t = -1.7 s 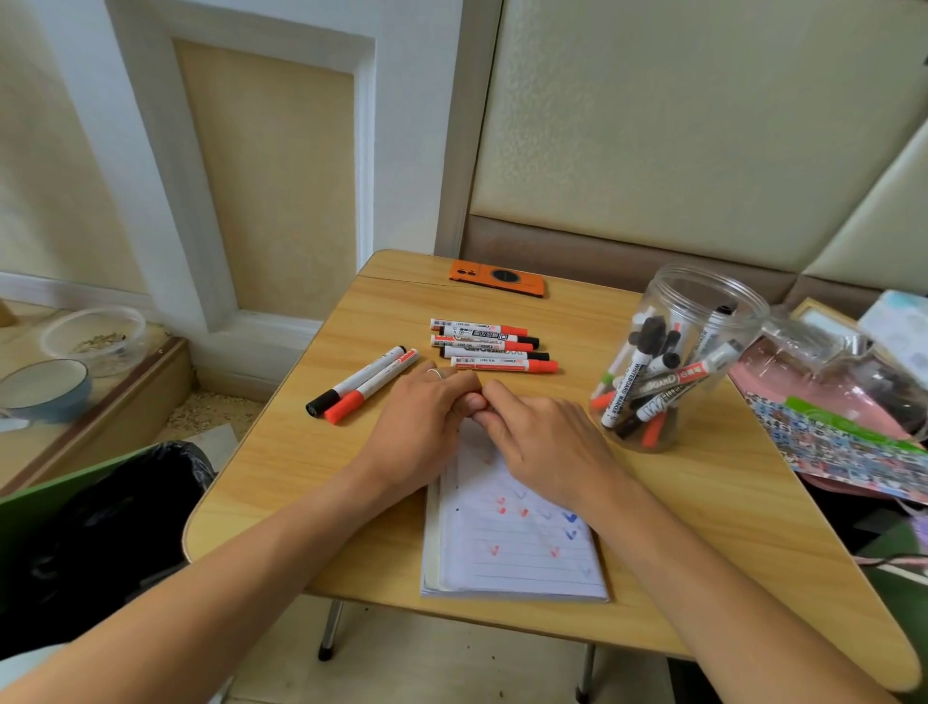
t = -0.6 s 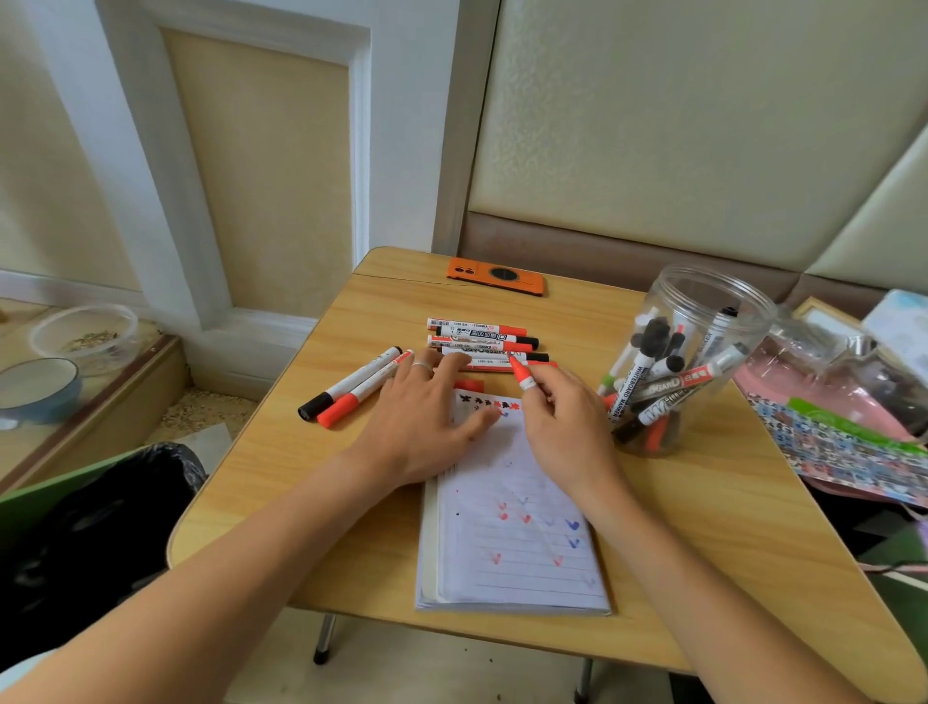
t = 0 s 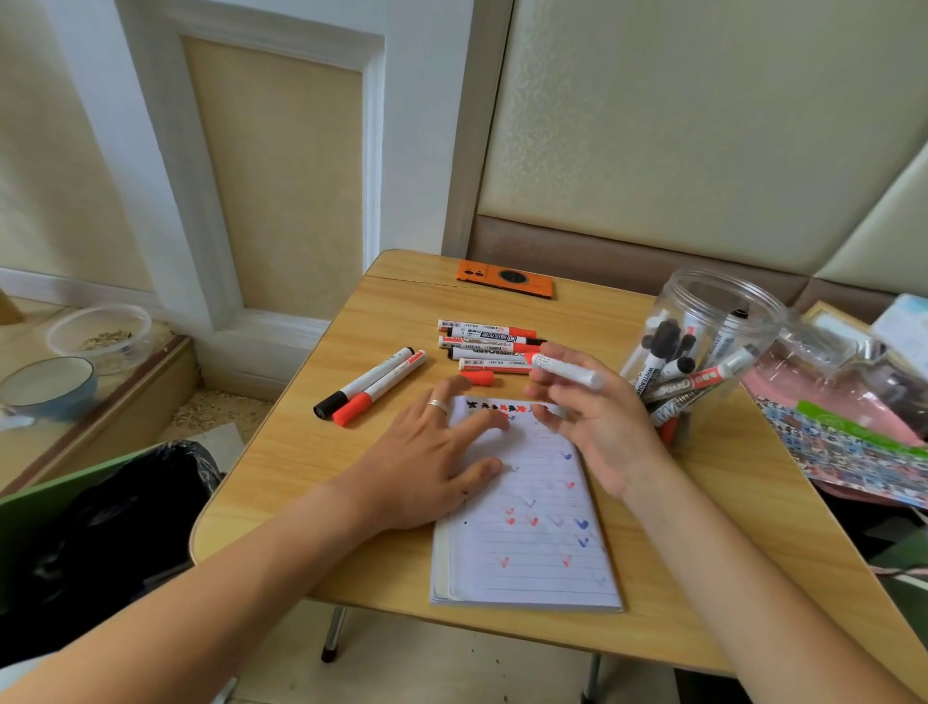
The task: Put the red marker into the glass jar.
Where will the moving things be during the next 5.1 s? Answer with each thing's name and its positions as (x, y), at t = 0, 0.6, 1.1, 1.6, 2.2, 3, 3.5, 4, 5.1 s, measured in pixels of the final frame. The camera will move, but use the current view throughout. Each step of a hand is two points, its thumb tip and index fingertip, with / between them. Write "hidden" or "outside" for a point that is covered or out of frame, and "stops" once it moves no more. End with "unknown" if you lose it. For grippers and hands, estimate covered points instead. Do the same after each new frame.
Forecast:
red whiteboard marker: (566, 372) (570, 387) (572, 386) (570, 385) (570, 383) (565, 388) (562, 388) (571, 387) (512, 396)
red marker cap: (477, 377) (477, 377) (477, 377) (477, 377) (477, 377) (477, 377) (481, 380) (485, 380) (468, 403)
left hand: (502, 459)/(512, 423) (500, 457)/(519, 421) (505, 469)/(520, 418) (505, 472)/(521, 417) (505, 471)/(520, 416) (507, 471)/(488, 424) (471, 375)/(475, 362) (468, 377)/(483, 365) (516, 416)/(516, 376)
right hand: (549, 389)/(538, 356) (536, 400)/(540, 405) (537, 398)/(542, 410) (535, 398)/(540, 408) (535, 396)/(541, 416) (532, 399)/(535, 420) (523, 396)/(521, 411) (533, 377)/(531, 386) (539, 378)/(532, 388)

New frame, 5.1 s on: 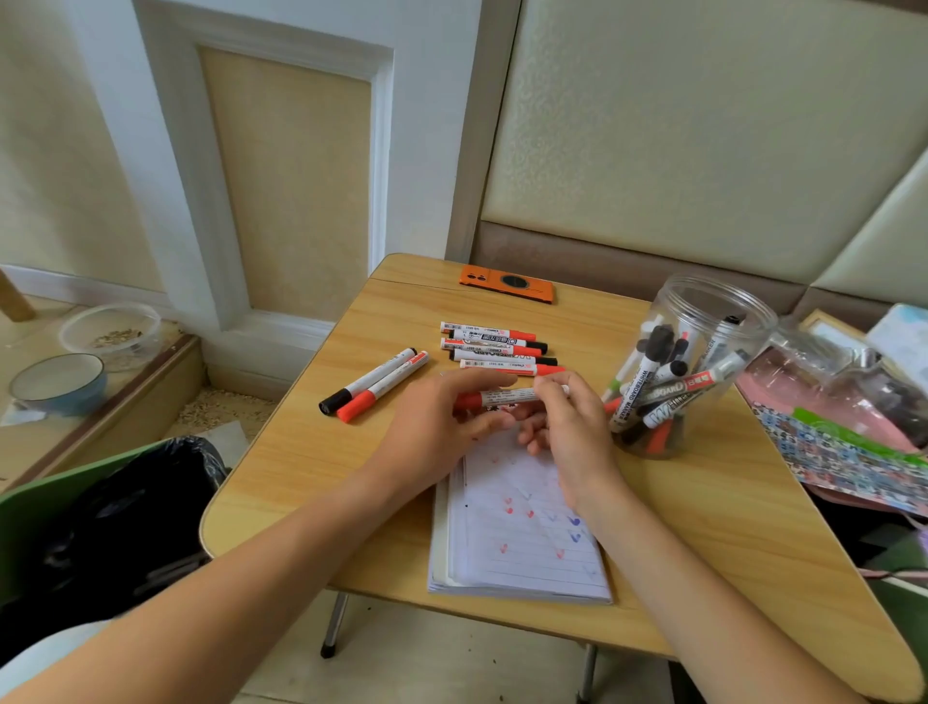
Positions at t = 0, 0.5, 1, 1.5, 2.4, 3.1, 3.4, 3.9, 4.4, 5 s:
red whiteboard marker: (510, 396) (505, 398) (569, 324) (705, 290) hidden hidden hidden hidden hidden hidden
red marker cap: (468, 402) (462, 403) (516, 342) (668, 320) hidden hidden hidden hidden hidden hidden
red whiteboard marker with red label: (510, 369) (510, 369) (510, 369) (510, 369) (510, 369) (501, 353) (542, 364) (530, 415) (492, 406) (509, 421)
red marker cap: (550, 370) (550, 370) (550, 370) (550, 370) (550, 370) (516, 389) (499, 400) (502, 415) hidden hidden
left hand: (514, 415)/(515, 376) (500, 403)/(503, 392) (503, 427)/(483, 370) (498, 425)/(488, 400) (493, 426)/(487, 402) (490, 427)/(477, 393) (497, 408)/(483, 413) (488, 412)/(484, 423) (495, 400)/(480, 428) (467, 368)/(471, 377)
right hand: (537, 379)/(530, 389) (533, 379)/(533, 389) (597, 297)/(599, 302) (766, 244)/(762, 232) (598, 303)/(590, 312) (520, 361)/(520, 354) (514, 388)/(525, 370) (514, 420)/(515, 414) (488, 424)/(493, 421) (501, 425)/(506, 427)

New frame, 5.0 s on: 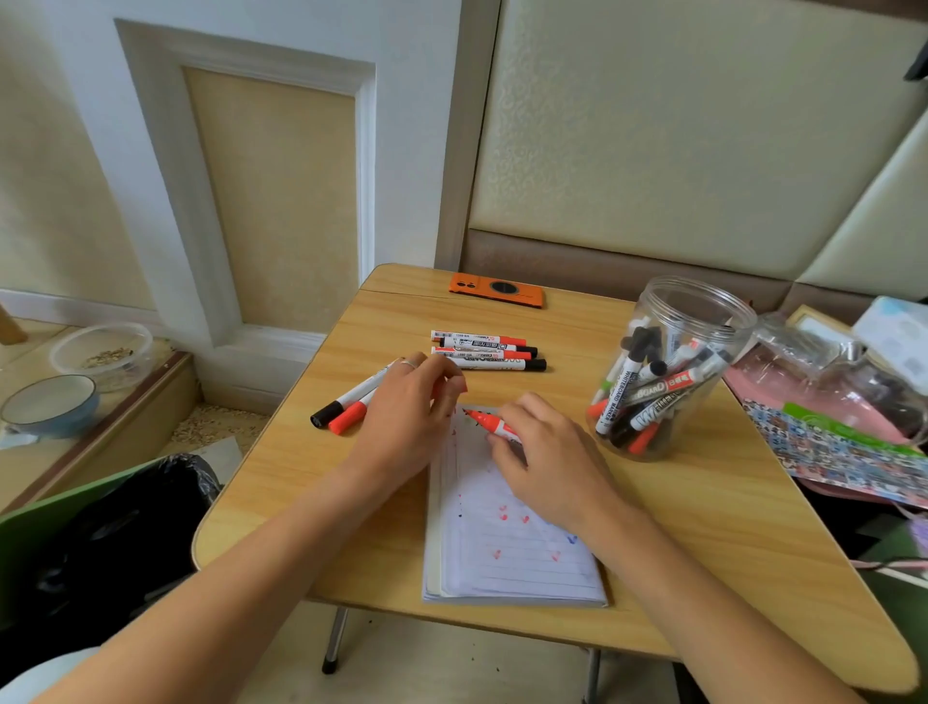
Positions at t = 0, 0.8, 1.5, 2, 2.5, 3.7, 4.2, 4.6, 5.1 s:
red whiteboard marker with red label: (500, 427) (520, 396) (563, 376) (571, 394) (564, 393) (569, 391) (563, 393) stops
left hand: (457, 376)/(461, 385) (505, 438)/(475, 379) (503, 465)/(504, 432) (498, 465)/(517, 424) (496, 468)/(513, 424) (497, 465)/(516, 419) (498, 467)/(517, 421) (493, 444)/(475, 411) (456, 396)/(467, 386)
right hand: (493, 431)/(498, 433) (528, 398)/(516, 382) (529, 390)/(536, 399) (531, 403)/(536, 406) (525, 407)/(530, 413) (529, 408)/(537, 421) (524, 410)/(531, 422) (510, 391)/(516, 398) (511, 389)/(513, 396)

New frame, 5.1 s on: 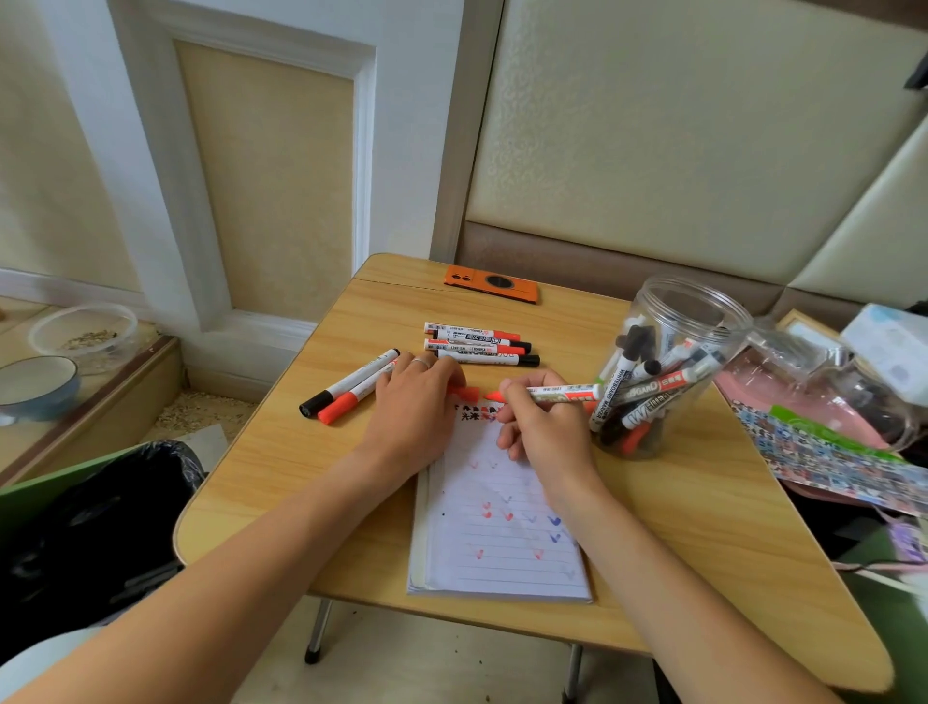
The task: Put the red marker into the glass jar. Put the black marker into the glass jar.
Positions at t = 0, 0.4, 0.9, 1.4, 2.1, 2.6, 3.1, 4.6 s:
red whiteboard marker with red label: (551, 393) (543, 392) (498, 398) (476, 406) (506, 368) (721, 240) (703, 277) hidden
red marker cap: (465, 393) (467, 390) (450, 401) (436, 409) (454, 383) (660, 279) (658, 324) hidden
left hand: (449, 389)/(460, 380) (459, 392)/(468, 383) (469, 402)/(469, 393) (483, 413)/(486, 390) (477, 430)/(460, 364) (472, 428)/(471, 405) (472, 425)/(471, 405) (458, 419)/(460, 391)
right hand: (505, 383)/(506, 391) (500, 381)/(501, 390) (544, 364)/(528, 382) (499, 384)/(499, 410) (534, 353)/(541, 346) (772, 207)/(787, 179) (694, 265)/(719, 236) (513, 354)/(496, 351)

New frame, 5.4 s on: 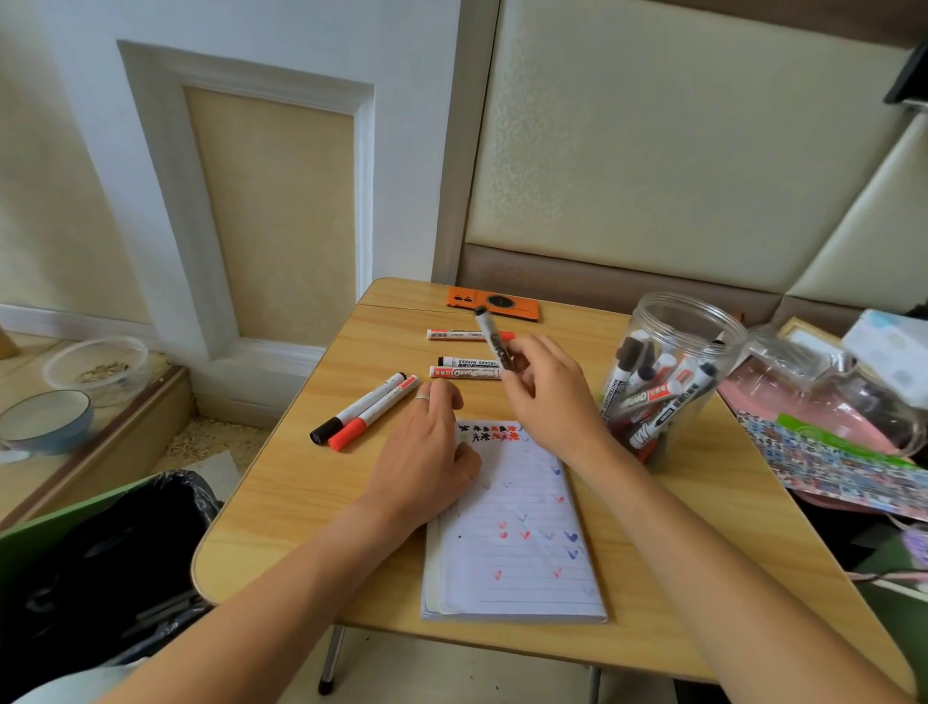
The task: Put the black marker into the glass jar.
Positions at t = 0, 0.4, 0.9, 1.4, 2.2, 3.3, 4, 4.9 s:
black whiteboard marker: (494, 341) (519, 406) (497, 439) (500, 437) (504, 433) (545, 413) (589, 395) (580, 398)
black marker cap: hidden (467, 427) hidden hidden hidden hidden (459, 409) (459, 409)
left hand: (464, 447)/(460, 411) (471, 429)/(462, 434) (488, 433)/(477, 451) (479, 425)/(466, 448) (446, 391)/(457, 402) (488, 461)/(491, 418) (496, 485)/(530, 454) (513, 500)/(526, 452)
right hand: (508, 367)/(504, 351) (531, 378)/(531, 389) (490, 450)/(496, 448) (481, 446)/(490, 445) (485, 432)/(507, 442) (554, 402)/(532, 375) (535, 409)/(539, 422) (537, 420)/(542, 439)

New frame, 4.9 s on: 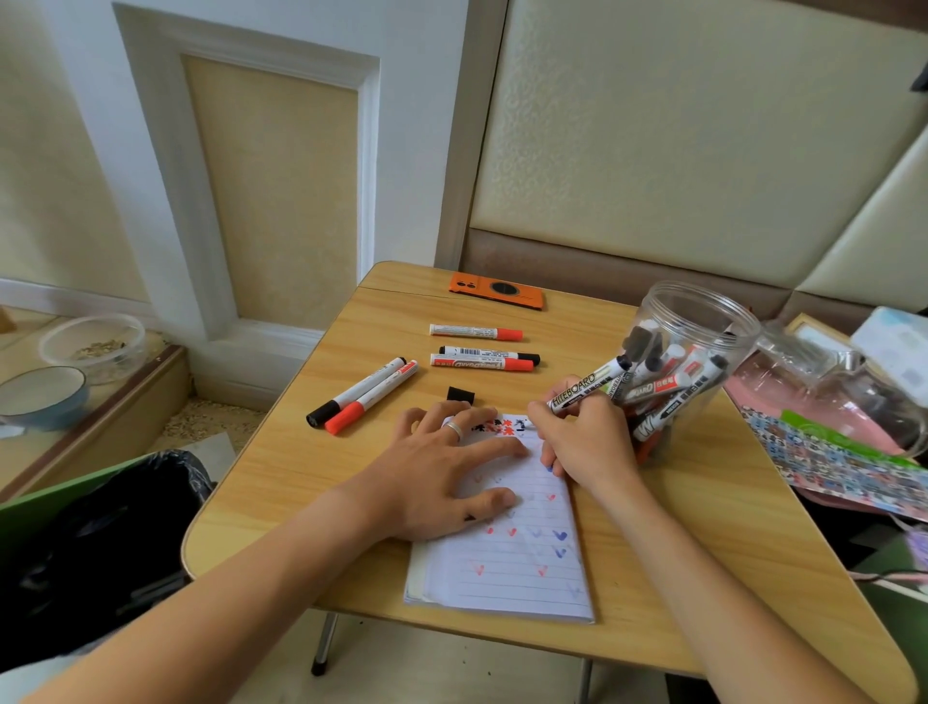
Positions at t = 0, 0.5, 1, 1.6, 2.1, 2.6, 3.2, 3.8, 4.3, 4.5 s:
black whiteboard marker: (584, 388) (581, 387) (580, 387) (578, 389) (559, 403) (563, 402) (535, 399) (508, 411) (509, 405) (563, 342)
black marker cap: (460, 395) (460, 395) (460, 395) (460, 395) (463, 398) (465, 394) (474, 414) (455, 416) (454, 415) (506, 363)
left hand: (513, 489)/(527, 441) (514, 489)/(526, 439) (513, 489)/(527, 440) (513, 487)/(526, 440) (461, 401)/(459, 373) (451, 395)/(462, 382) (496, 414)/(490, 410) (497, 419)/(504, 399) (493, 421)/(489, 397) (491, 450)/(485, 386)
right hand: (539, 409)/(543, 428) (536, 410)/(542, 425) (537, 413)/(546, 430) (531, 408)/(545, 431) (504, 403)/(515, 415) (522, 389)/(517, 397) (552, 373)/(525, 398) (522, 390)/(530, 400) (521, 382)/(532, 386) (577, 319)/(595, 302)

